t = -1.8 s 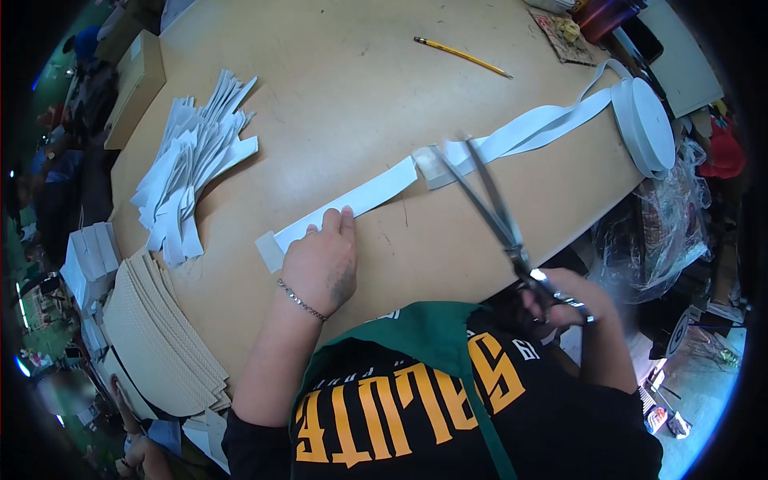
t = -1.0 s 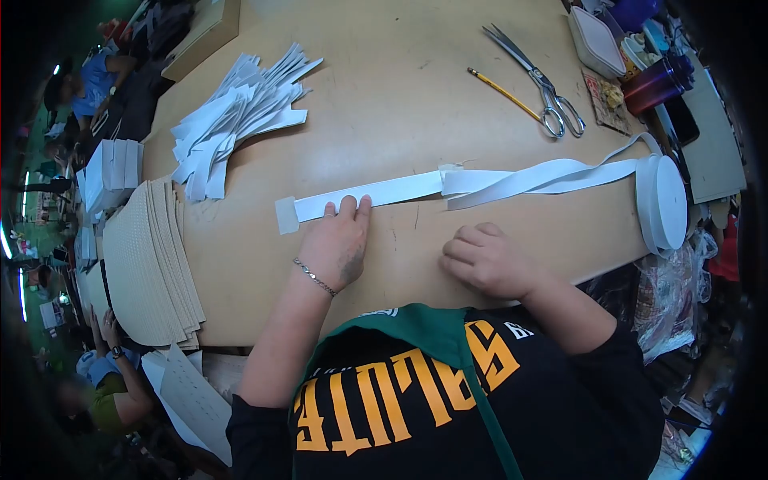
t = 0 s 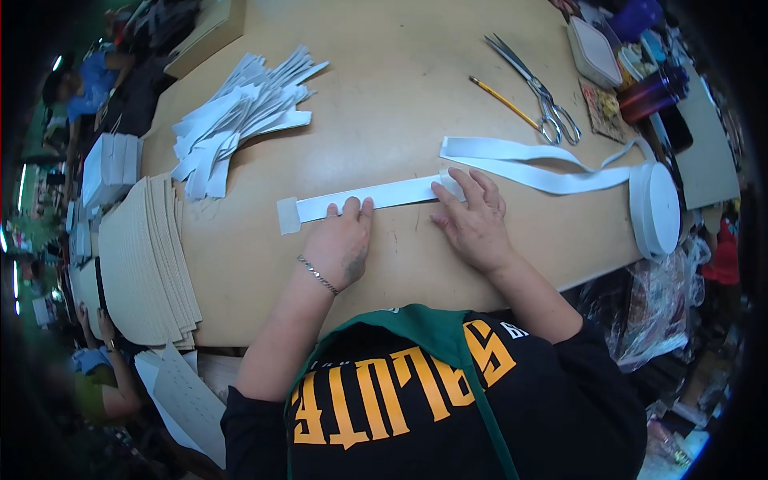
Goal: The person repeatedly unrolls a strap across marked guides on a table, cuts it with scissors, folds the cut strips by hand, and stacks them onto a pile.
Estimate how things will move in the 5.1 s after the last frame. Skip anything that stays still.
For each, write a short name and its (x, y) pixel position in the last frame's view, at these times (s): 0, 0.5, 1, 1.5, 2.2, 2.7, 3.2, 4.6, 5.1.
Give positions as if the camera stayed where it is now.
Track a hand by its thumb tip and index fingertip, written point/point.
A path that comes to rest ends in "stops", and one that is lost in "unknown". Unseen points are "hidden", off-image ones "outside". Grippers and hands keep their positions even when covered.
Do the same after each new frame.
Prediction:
cut white strap strips: (370, 196) (364, 195) (342, 281) (169, 129) hidden hidden hidden hidden hidden
long doubled white strap: (535, 164) (535, 164) (535, 164) (535, 164) (535, 164) (535, 164) (535, 164) (541, 193) (537, 216)
left hand: (350, 242)/(363, 201) (354, 238)/(358, 203) (355, 301)/(350, 294) (155, 146)/(158, 152) (353, 198)/(358, 174) (365, 234)/(366, 210) (439, 215)/(431, 168) (428, 216)/(450, 210) (450, 279)/(447, 252)
right hand: (436, 219)/(436, 188) (420, 197)/(418, 180) (391, 302)/(384, 292) (503, 221)/(521, 191) (515, 260)/(536, 239) (593, 207)/(615, 192) (610, 208)/(616, 174) (510, 216)/(506, 208) (483, 271)/(476, 257)

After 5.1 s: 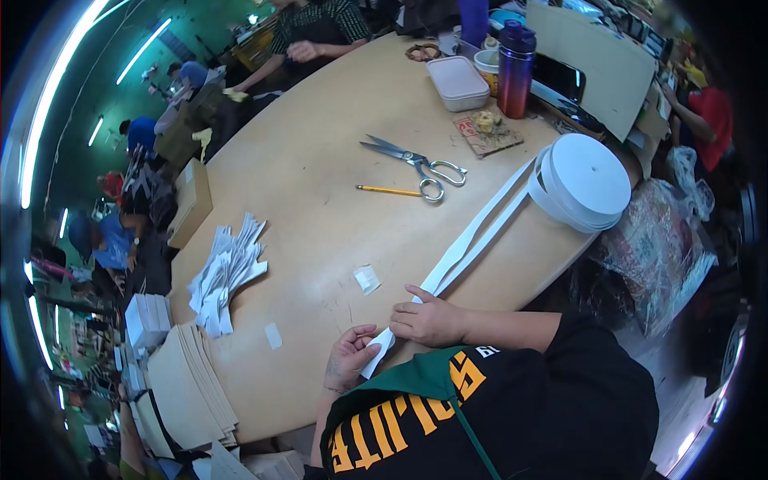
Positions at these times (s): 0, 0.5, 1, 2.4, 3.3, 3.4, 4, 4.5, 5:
white strap roll: (583, 180) (585, 181) (584, 181) (545, 218) stops
long doubled white strap: (450, 266) (451, 258) (442, 274) (413, 290) (413, 293) (414, 293) (415, 292) (411, 296) (386, 285)
left hand: (379, 348)/(375, 329) (371, 342)/(366, 324) (340, 376)/(335, 360) (328, 326)/(322, 310) (307, 318)/(326, 311) (305, 319)/(324, 310) (302, 318)/(313, 310) (306, 334)/(308, 325) (274, 333)/(275, 332)
right hand: (408, 333)/(397, 325) (599, 192)/(628, 193) (610, 191)/(617, 168) (352, 315)/(352, 312) (345, 317)/(343, 309) (346, 317)/(344, 309) (345, 319)/(345, 313) (345, 342)/(348, 334) (446, 265)/(457, 250)

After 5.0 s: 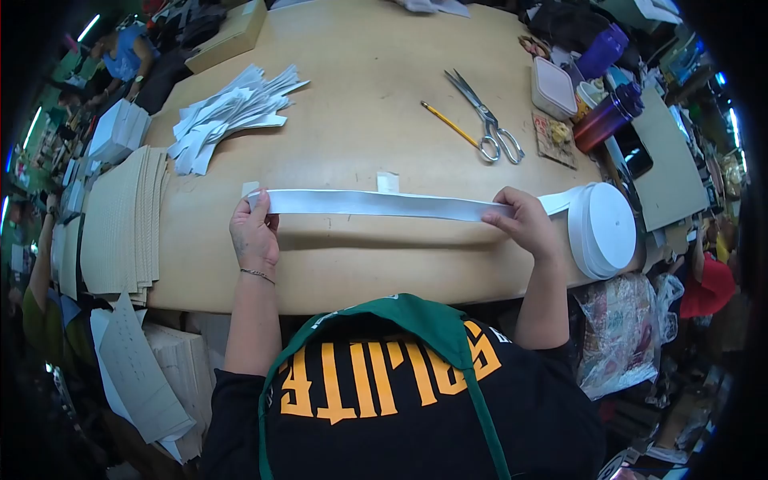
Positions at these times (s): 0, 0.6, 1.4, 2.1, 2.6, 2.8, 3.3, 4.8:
long doubled white strap: (402, 205) (431, 205) (393, 210) (366, 214) (347, 210) (341, 201) (339, 201) (338, 194)
left hand: (262, 191)/(263, 190) (263, 203)/(264, 201) (226, 232)/(228, 229) (237, 210)/(238, 201) (256, 196)/(263, 196) (257, 186)/(264, 183) (253, 187)/(262, 185) (243, 213)/(238, 202)
right hand: (483, 218)/(497, 212) (570, 225)/(597, 206) (589, 262)/(603, 239) (291, 218)/(289, 173) (276, 198)/(282, 197) (275, 187)/(282, 189) (274, 189)/(279, 191) (276, 203)/(273, 192)

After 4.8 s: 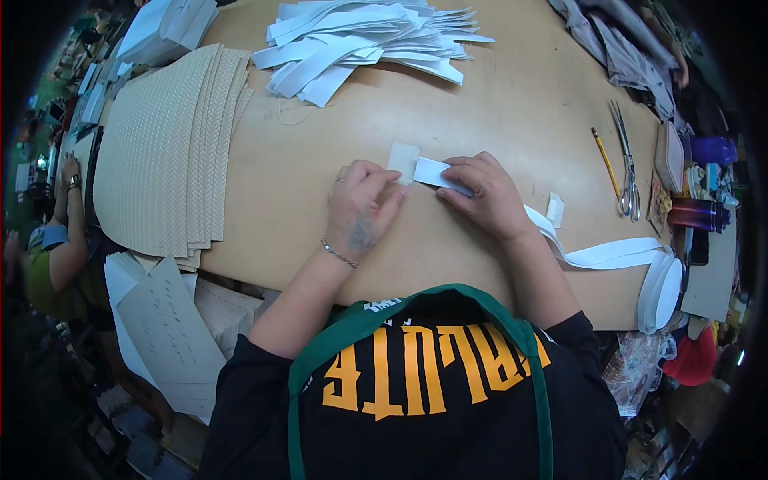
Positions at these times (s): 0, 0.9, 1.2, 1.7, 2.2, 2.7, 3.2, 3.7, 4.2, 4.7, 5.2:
long doubled white strap: (542, 226) (536, 212) stops
left hand: (397, 189)/(394, 173) (416, 189)/(414, 179) (416, 188)/(416, 161) (416, 187)/(417, 160) (407, 179)/(409, 162) (406, 181)/(408, 174) stops
right hand: (449, 193)/(450, 177) (443, 189)/(438, 174) (443, 189)/(439, 175) (442, 191)/(438, 173) (441, 189)/(438, 171) (442, 192)/(435, 170) (440, 193)/(434, 170) (434, 189)/(433, 170) (435, 187)/(430, 169) (433, 187)/(427, 163) (435, 186)/(426, 164)

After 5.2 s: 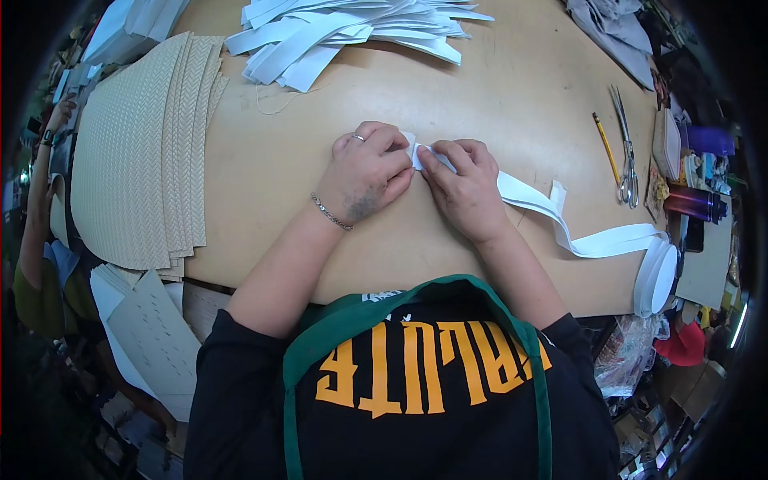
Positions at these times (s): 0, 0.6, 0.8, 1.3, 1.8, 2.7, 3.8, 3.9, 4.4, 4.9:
long doubled white strap: (539, 203) (556, 213) (564, 225) (575, 209) (560, 208) (565, 211) (566, 206) (566, 206) (556, 200) (563, 202)
left hand: (405, 172)/(403, 167) (412, 178)/(428, 166) (413, 187)/(419, 179) (425, 201)/(457, 172) (426, 202)/(457, 173) (424, 200)/(456, 173) (426, 199)/(457, 173) (425, 199)/(457, 173) (427, 207)/(447, 176) (427, 209)/(451, 177)
right hand: (434, 176)/(424, 152) (431, 176)/(432, 147) (482, 201)/(491, 163) (612, 227)/(616, 226) (621, 251)/(627, 231) (558, 222)/(556, 210) (523, 233)/(547, 206) (523, 233)/(547, 207) (522, 232)/(546, 207) (522, 229)/(541, 204)

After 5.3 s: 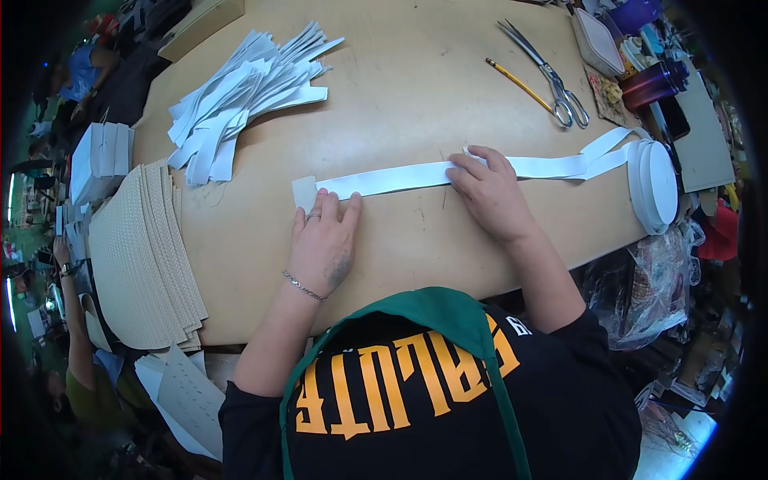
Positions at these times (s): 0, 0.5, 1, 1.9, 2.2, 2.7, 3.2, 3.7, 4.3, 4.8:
long doubled white strap: (478, 170) (473, 163) (473, 163) (448, 166) (432, 170) (431, 168) (477, 160) (486, 161) (493, 161) (501, 161)
left hand: (343, 229)/(351, 195) (344, 228)/(351, 196) (340, 228)/(353, 194) (351, 225)/(349, 191) (358, 228)/(351, 195) (356, 229)/(351, 194) (344, 230)/(352, 191) (347, 224)/(363, 188) (388, 216)/(396, 179) (386, 216)/(402, 176)
right hand: (462, 186)/(453, 172) (471, 175)/(463, 166) (439, 203)/(430, 180) (445, 190)/(436, 170) (441, 183)/(431, 171) (440, 185)/(430, 172) (404, 214)/(411, 179) (402, 215)/(413, 177) (403, 217)/(411, 180) (437, 208)/(448, 167)

